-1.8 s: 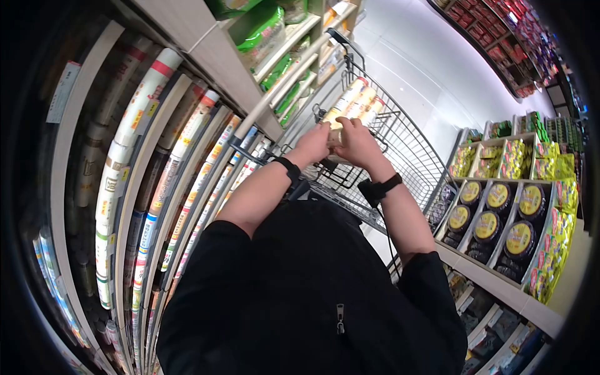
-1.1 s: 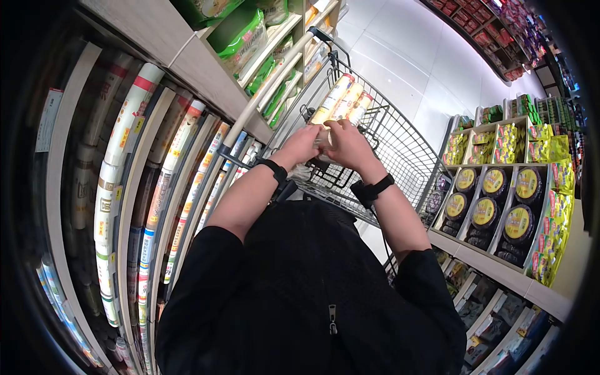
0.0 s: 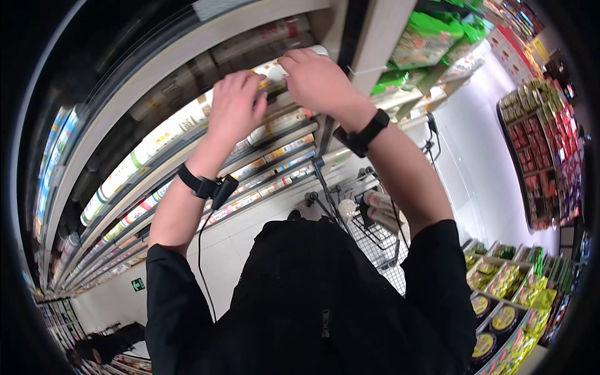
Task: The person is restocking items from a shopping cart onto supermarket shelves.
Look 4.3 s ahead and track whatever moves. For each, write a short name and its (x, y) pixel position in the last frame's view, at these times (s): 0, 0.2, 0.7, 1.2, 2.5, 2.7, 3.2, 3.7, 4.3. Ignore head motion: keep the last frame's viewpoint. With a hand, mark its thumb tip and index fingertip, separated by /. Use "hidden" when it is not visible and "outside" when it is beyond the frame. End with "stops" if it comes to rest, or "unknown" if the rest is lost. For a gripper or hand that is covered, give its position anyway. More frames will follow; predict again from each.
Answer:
white noodle tube with red end: (274, 71) (265, 81) (275, 79) (278, 82) (279, 59) (278, 62) (330, 126) (374, 185) (387, 217)
left hand: (266, 93)/(266, 77) (250, 90)/(242, 73) (260, 99)/(246, 69) (260, 96)/(245, 74) (255, 85)/(238, 60) (250, 88)/(238, 57) (299, 138)/(298, 97) (379, 191)/(406, 170) (380, 221)/(407, 214)
right hand: (293, 76)/(286, 64) (282, 72)/(275, 60) (296, 79)/(284, 62) (317, 59)/(312, 55) (332, 42)/(316, 28) (342, 53)/(322, 30) (382, 145)/(387, 120) (368, 203)/(386, 183) (376, 223)/(405, 207)

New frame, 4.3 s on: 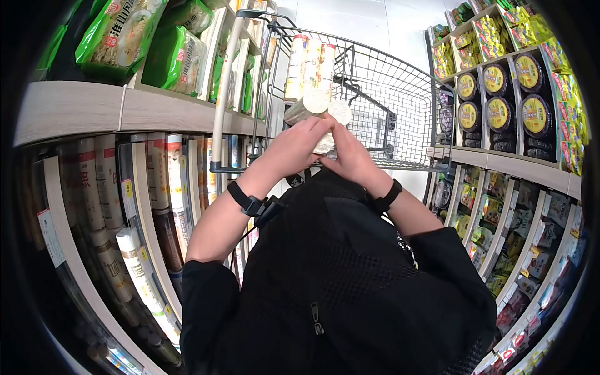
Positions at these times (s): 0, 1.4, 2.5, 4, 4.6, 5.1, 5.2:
white noodle tube with red end: (323, 143) (333, 144) (324, 156) (317, 217) (314, 237) (315, 265) (318, 270)
left hand: (322, 155)/(332, 123) (326, 155)/(325, 131) (314, 174)/(309, 157) (313, 218)/(307, 214) (310, 241)/(306, 238) (312, 259)/(301, 244) (313, 262)/(302, 248)
right hand: (323, 156)/(324, 117) (338, 158)/(341, 128) (337, 181)/(327, 159) (325, 227)/(321, 209) (325, 243)/(314, 239) (323, 268)/(311, 265) (323, 274)/(312, 270)

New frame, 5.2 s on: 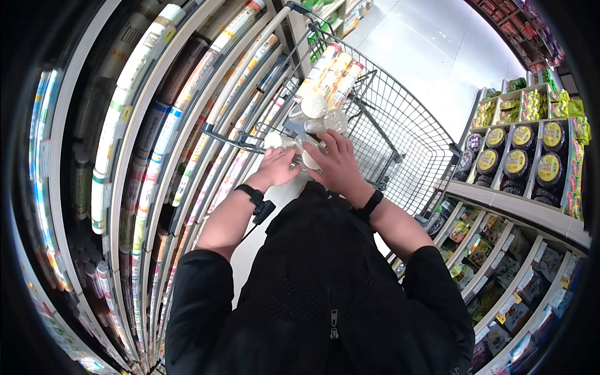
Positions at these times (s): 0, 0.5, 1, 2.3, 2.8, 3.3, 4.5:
white noodle tube with red end: (309, 153) (296, 170) (264, 174) (284, 157) (290, 134) (311, 117) (316, 126)
left hand: (298, 166)/(294, 148) (290, 183)/(289, 149) (270, 175)/(273, 150) (225, 133)/(224, 118) (224, 124)/(231, 112) (228, 111)/(237, 102) (177, 64)/(177, 49)
right hand: (310, 167)/(306, 143) (301, 192)/(295, 168) (261, 191)/(256, 163) (301, 178)/(310, 157) (311, 150)/(317, 127) (325, 132)/(336, 115) (233, 29)/(226, 6)

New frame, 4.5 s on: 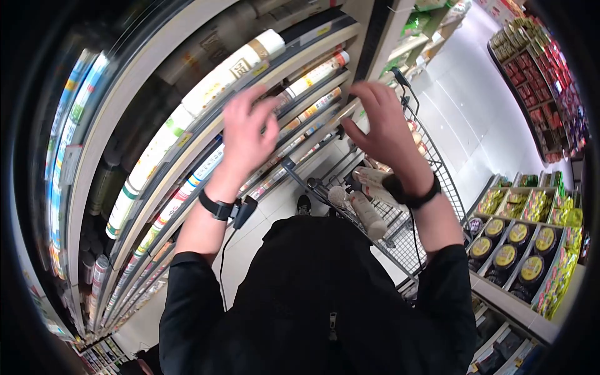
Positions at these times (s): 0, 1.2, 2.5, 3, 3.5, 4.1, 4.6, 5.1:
white noodle tube with red end: (367, 215) (367, 215) (371, 202) (390, 192) (394, 189) (391, 192) (393, 196) (394, 196)
white noodle tube with bluish-white end: hidden (223, 72) (358, 189) (375, 213) (390, 214) (367, 183) (377, 182) (377, 181)
left hand: (270, 115)/(276, 98) (215, 106)/(183, 90) (351, 199)/(378, 181) (369, 215)/(391, 204) (375, 218)/(402, 202) (364, 190)/(381, 171) (369, 187)/(387, 169) (368, 187)/(384, 166)
right hand: (348, 116)/(353, 89) (293, 40)/(306, 28) (375, 231)/(374, 208) (394, 208)/(400, 195) (390, 210)/(401, 195) (390, 213)/(402, 196) (387, 211)/(401, 197) (385, 206)/(403, 191)

